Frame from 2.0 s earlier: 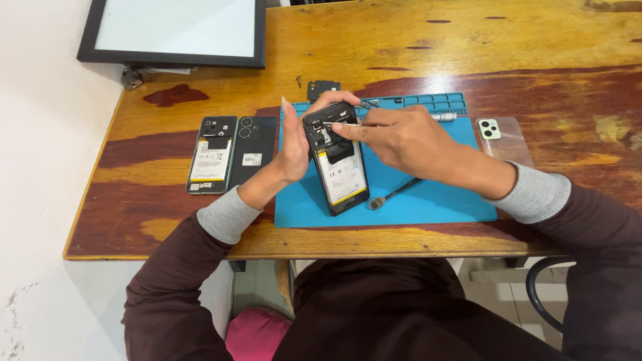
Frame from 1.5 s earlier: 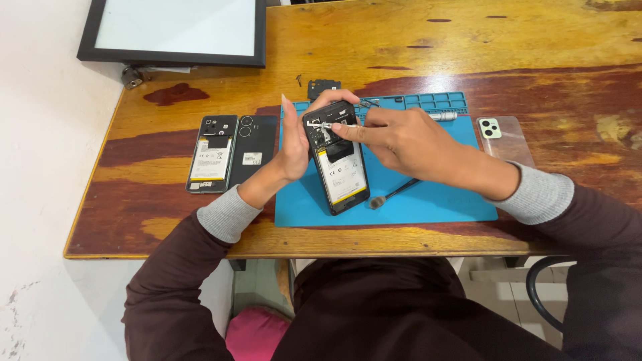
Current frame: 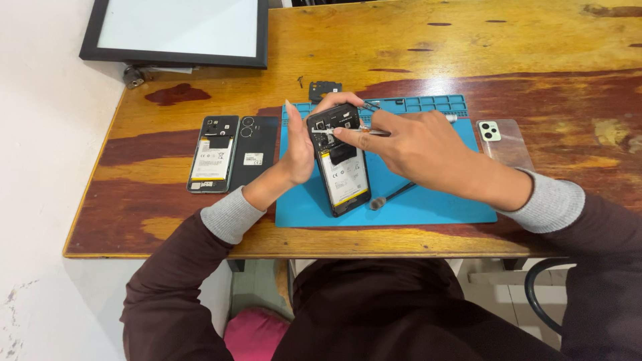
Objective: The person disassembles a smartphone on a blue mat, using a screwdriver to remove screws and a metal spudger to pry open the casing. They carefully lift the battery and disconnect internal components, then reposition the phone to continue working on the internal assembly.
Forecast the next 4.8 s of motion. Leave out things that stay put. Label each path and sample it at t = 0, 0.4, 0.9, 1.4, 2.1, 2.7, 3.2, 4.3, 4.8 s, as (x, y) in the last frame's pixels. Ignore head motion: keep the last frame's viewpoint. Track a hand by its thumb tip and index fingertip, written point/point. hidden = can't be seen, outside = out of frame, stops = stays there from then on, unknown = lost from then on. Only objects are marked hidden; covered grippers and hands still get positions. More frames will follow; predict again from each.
thin metal spudger: (361, 131) (361, 127) (361, 120) (362, 109) (351, 126) (349, 127) (349, 127) (345, 119) (342, 122)
left hand: (281, 102)/(360, 106) (284, 104)/(358, 106) (285, 92)/(361, 100) (315, 90)/(373, 108) (303, 96)/(369, 124) (304, 96)/(370, 125) (303, 97)/(370, 124) (301, 94)/(356, 125) (303, 96)/(362, 119)
right hand: (377, 142)/(338, 133) (378, 136)/(337, 127) (372, 138)/(338, 129) (366, 114)/(378, 108) (355, 129)/(367, 125) (353, 130)/(373, 129) (351, 132)/(374, 127) (348, 121)/(348, 115) (349, 124)/(345, 120)

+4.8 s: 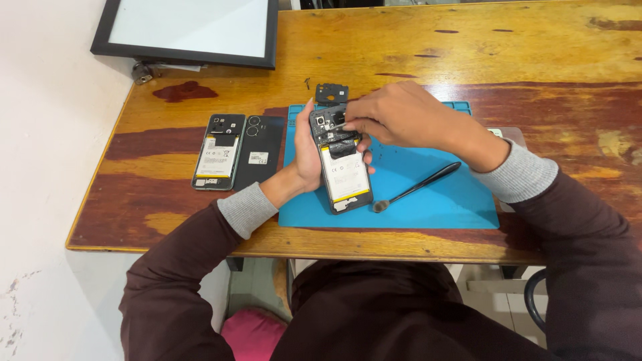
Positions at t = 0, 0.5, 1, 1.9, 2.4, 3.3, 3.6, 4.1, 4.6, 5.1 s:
right hand: (354, 127)/(349, 122) (353, 129)/(357, 122) (352, 130)/(355, 125) (351, 128)/(355, 123) (348, 133)/(361, 131) (347, 134)/(357, 132) (345, 134)/(350, 137) (338, 125)/(352, 131) (341, 125)/(350, 129) (338, 121)/(351, 123)

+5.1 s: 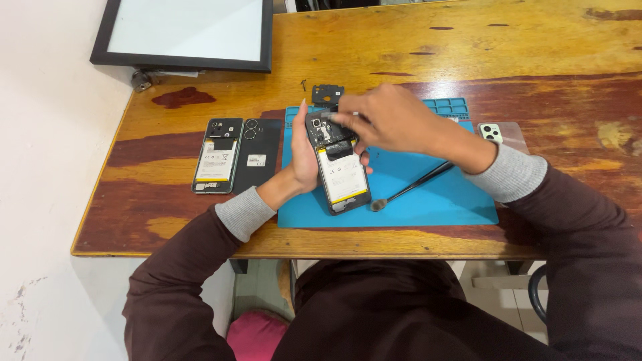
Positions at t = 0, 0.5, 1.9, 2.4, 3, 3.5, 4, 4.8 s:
thin metal spudger: (339, 114) (345, 116) (334, 127) (331, 151) (333, 145) (334, 143) (335, 138) (334, 148)
left hand: (300, 101)/(363, 126) (301, 102)/(365, 125) (305, 97)/(365, 125) (304, 100)/(354, 119) (305, 98)/(354, 119) (306, 99)/(356, 123) (305, 100)/(356, 116) (303, 98)/(354, 117)
right hand: (336, 121)/(349, 123) (336, 124)/(348, 123) (340, 128)/(353, 134) (338, 157)/(361, 156) (339, 151)/(362, 149) (338, 153)/(356, 147) (339, 145)/(353, 145) (341, 154)/(357, 151)

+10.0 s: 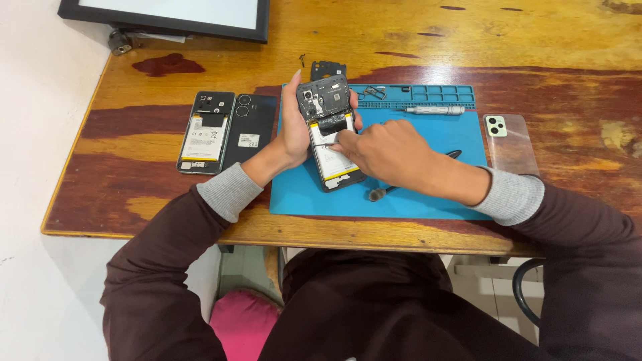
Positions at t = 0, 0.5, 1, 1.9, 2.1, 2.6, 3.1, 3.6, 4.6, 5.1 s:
thin metal spudger: (330, 144) (331, 146) (333, 150) (334, 150) (335, 152) (338, 153) (339, 159) (337, 151) stops
right hand: (337, 150)/(359, 149) (338, 152)/(359, 150) (341, 159)/(360, 154) (343, 158)/(361, 156) (342, 160)/(363, 157) (343, 161)/(364, 161) (346, 166)/(367, 165) (343, 158)/(366, 153) stops

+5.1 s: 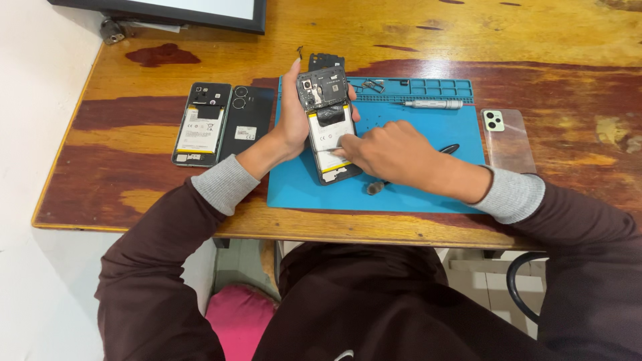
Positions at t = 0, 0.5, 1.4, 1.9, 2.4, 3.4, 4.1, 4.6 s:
right hand: (341, 156)/(363, 150) (340, 157)/(362, 152) (335, 150)/(354, 155) (330, 149)/(355, 154) stops

